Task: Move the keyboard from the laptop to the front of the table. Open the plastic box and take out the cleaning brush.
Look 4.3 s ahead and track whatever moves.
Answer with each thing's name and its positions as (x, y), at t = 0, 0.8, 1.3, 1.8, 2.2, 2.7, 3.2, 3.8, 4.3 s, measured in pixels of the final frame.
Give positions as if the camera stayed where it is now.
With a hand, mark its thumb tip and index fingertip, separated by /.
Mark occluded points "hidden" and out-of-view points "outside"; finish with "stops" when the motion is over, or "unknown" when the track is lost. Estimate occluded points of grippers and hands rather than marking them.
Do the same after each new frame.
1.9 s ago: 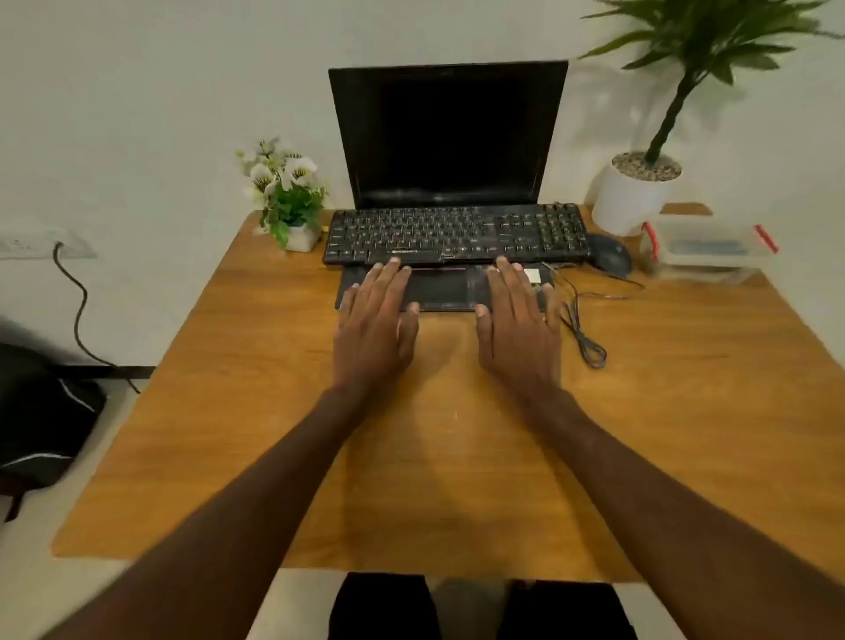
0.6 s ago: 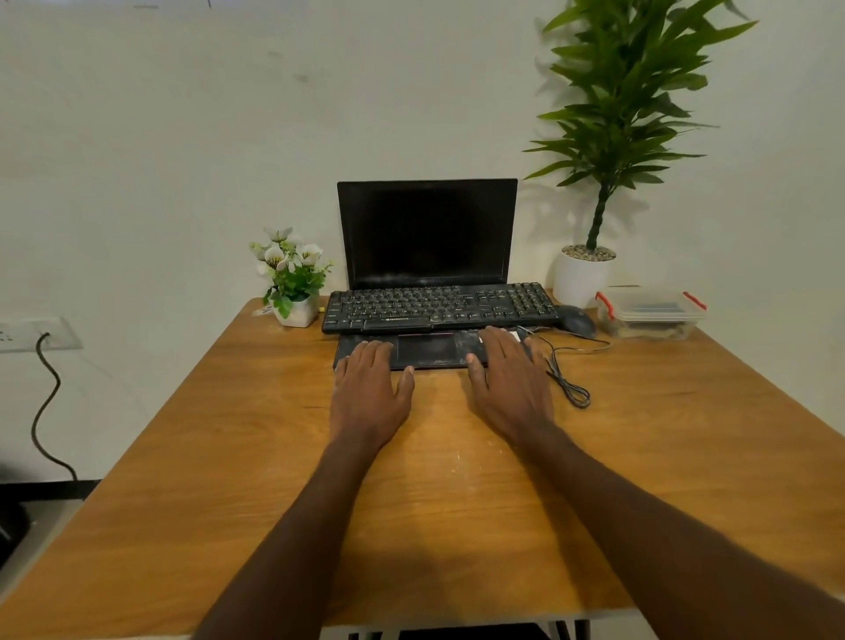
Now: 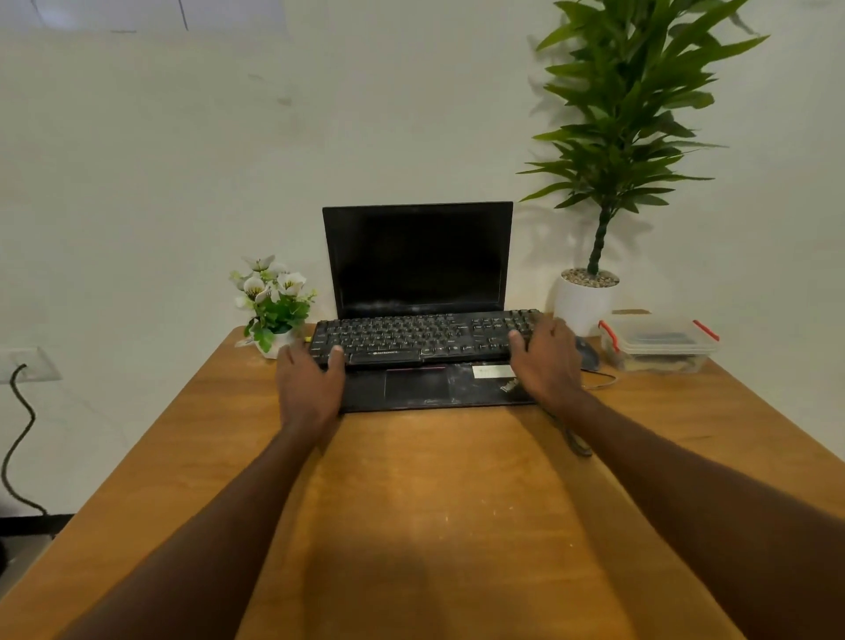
black external keyboard: (429, 338) (435, 371) (422, 481) (419, 476) (423, 490) (408, 501) (399, 505) stops
clear plastic box with red clips: (656, 352) (656, 352) (656, 352) (656, 352) (656, 352) (656, 352) (656, 352) (656, 352) (730, 396)
clear plastic lid: (659, 334) (659, 334) (659, 334) (659, 334) (659, 334) (659, 334) (659, 334) (652, 332) (713, 364)
left hand: (336, 347)/(303, 341) (298, 374)/(299, 378) (231, 507)/(251, 511) (234, 506)/(235, 514) (230, 511)/(215, 540) (404, 482)/(403, 482) (587, 414)/(575, 391) (641, 326)/(614, 317) (703, 336)/(692, 372)
right hand: (515, 332)/(534, 322) (583, 353)/(588, 341) (623, 477)/(630, 456) (619, 479)/(618, 471) (649, 497)/(642, 491) (579, 499)/(568, 479) (663, 451)/(651, 428) (705, 326)/(689, 330) (806, 365)/(774, 356)

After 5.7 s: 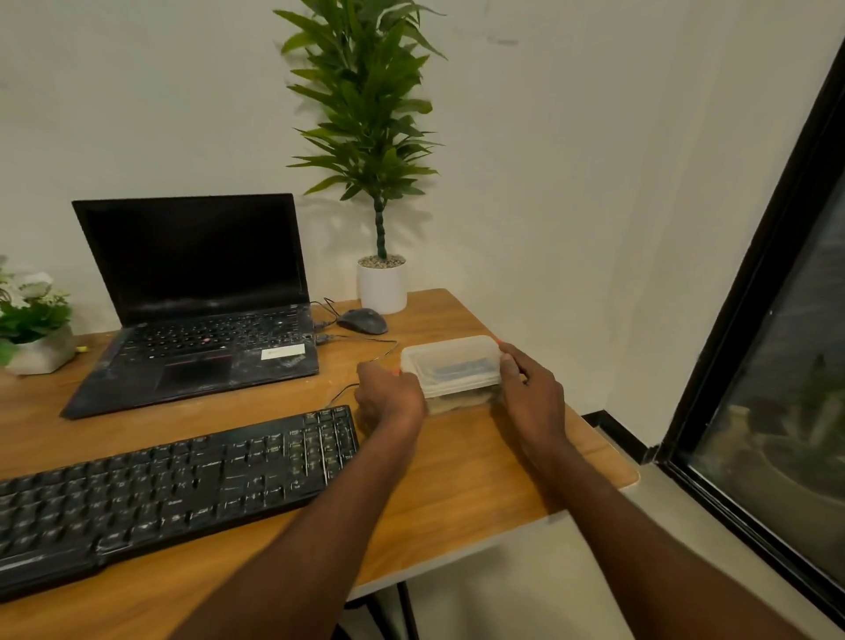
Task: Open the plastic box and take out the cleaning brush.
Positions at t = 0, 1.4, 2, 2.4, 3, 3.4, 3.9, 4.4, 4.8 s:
clear plastic box with red clips: (453, 387) (460, 395) (460, 395) (460, 395) (447, 384) (439, 383) (444, 385) (446, 384) (435, 385)
clear plastic lid: (452, 362) (490, 374) (496, 446) (493, 446) (485, 453) stops
black cleaning brush: hidden hidden (460, 373) (460, 373) (460, 373) (453, 376) (444, 378) (445, 358) (471, 343)
left hand: (392, 375)/(385, 370) (431, 380)/(437, 364) (430, 471)/(457, 454) (420, 430)/(434, 398) (429, 405)/(420, 366) (435, 407)/(416, 364) (437, 407)/(418, 363) (438, 408)/(416, 364) (423, 403)/(413, 369)
right hand: (512, 355)/(499, 343) (578, 347)/(545, 375) (553, 414)/(541, 418) (556, 410)/(538, 408) (512, 354)/(496, 344) (443, 369)/(441, 368) (442, 379)/(439, 373) (436, 359)/(433, 343) (480, 318)/(466, 325)

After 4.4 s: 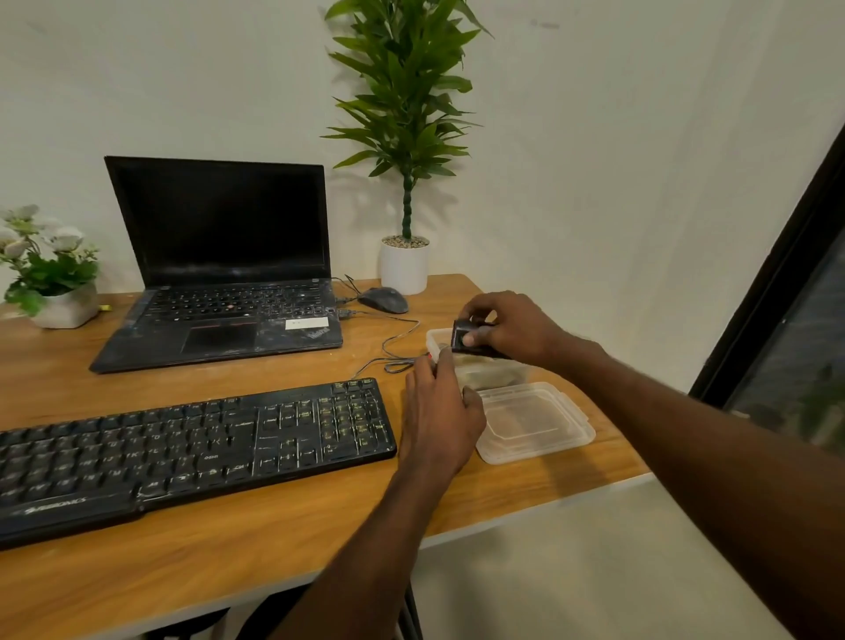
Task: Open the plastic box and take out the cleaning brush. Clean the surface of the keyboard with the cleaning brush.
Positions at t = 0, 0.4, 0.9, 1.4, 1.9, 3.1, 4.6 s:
black cleaning brush: (475, 338) (507, 323) (546, 347) (532, 381) (518, 390) (204, 362) outside
left hand: (465, 387)/(444, 343) (452, 380)/(443, 347) (452, 370)/(441, 345) (491, 364)/(497, 351) (512, 398)/(500, 360) outside outside
right hand: (466, 338)/(463, 323) (519, 298)/(501, 306) (547, 336)/(527, 328) (526, 364)/(519, 360) (506, 383)/(497, 380) (175, 378)/(233, 308) outside

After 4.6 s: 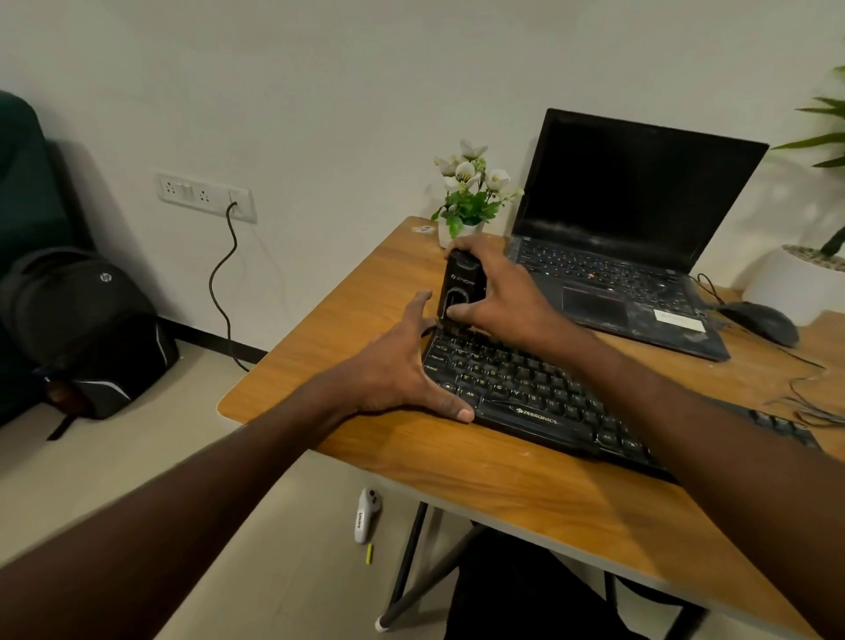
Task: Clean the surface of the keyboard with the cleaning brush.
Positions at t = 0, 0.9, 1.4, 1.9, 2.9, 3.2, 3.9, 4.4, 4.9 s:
black cleaning brush: (462, 286) (463, 281) (485, 305) (480, 280) (511, 296) (508, 308) (559, 302) (538, 309) (575, 308)
left hand: (473, 419)/(439, 288) (470, 417)/(433, 292) (467, 419)/(445, 309) (469, 419)/(447, 309) (470, 419)/(447, 312) (466, 417)/(447, 315) (478, 311)/(451, 292) (496, 317)/(469, 308) (496, 317)/(470, 315)
right hand: (453, 307)/(454, 247) (453, 310)/(449, 248) (478, 328)/(466, 262) (472, 307)/(471, 244) (500, 323)/(500, 259) (501, 325)/(498, 264) (542, 323)/(552, 257) (530, 336)/(523, 273) (563, 332)/(561, 270)

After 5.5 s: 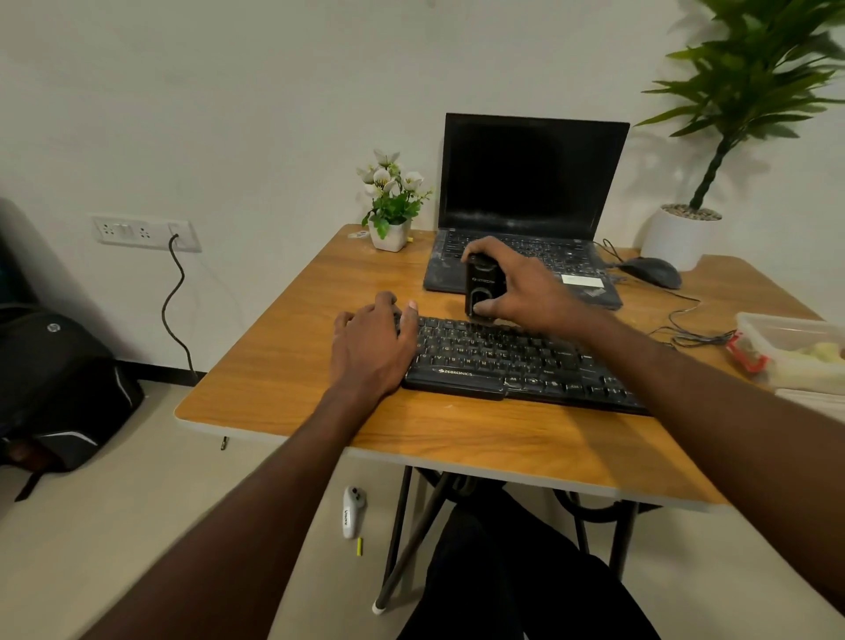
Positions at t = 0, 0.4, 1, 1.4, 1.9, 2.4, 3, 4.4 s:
black cleaning brush: (483, 288) (498, 298) (504, 301) (505, 290) (520, 297) (544, 296) (554, 298) (586, 308)
left hand: (409, 299)/(397, 302) (410, 298)/(396, 303) (412, 299)/(397, 304) (412, 299)/(397, 305) (409, 298)/(395, 304) (424, 304)/(409, 306) (526, 328)/(498, 326) (526, 329)/(499, 325)
right hand: (481, 309)/(471, 256) (499, 318)/(476, 270) (503, 321)/(485, 269) (498, 312)/(485, 261) (516, 317)/(510, 263) (535, 315)/(536, 261) (548, 319)/(546, 264) (577, 326)/(583, 269)

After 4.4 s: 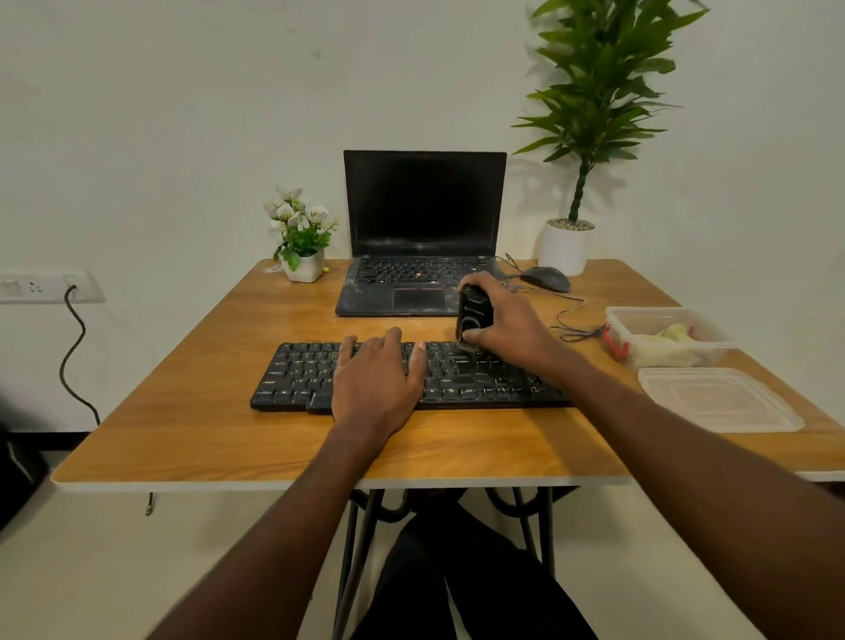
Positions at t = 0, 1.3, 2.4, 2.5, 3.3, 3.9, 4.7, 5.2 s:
black cleaning brush: (474, 317) (533, 312) (561, 308) (558, 311) (563, 313) (544, 311) (529, 292) (370, 302)
left hand: (419, 342)/(400, 341) (498, 345)/(464, 344) (497, 345)/(463, 347) (496, 344)/(462, 347) (495, 344)/(463, 351) (494, 345)/(462, 352) (429, 325)/(401, 308) (296, 391)/(275, 335)
right hand: (468, 334)/(466, 282) (529, 332)/(523, 281) (554, 332)/(551, 278) (552, 332)/(548, 279) (552, 328)/(563, 281) (533, 335)/(526, 282) (515, 299)/(524, 286) (355, 314)/(374, 278)

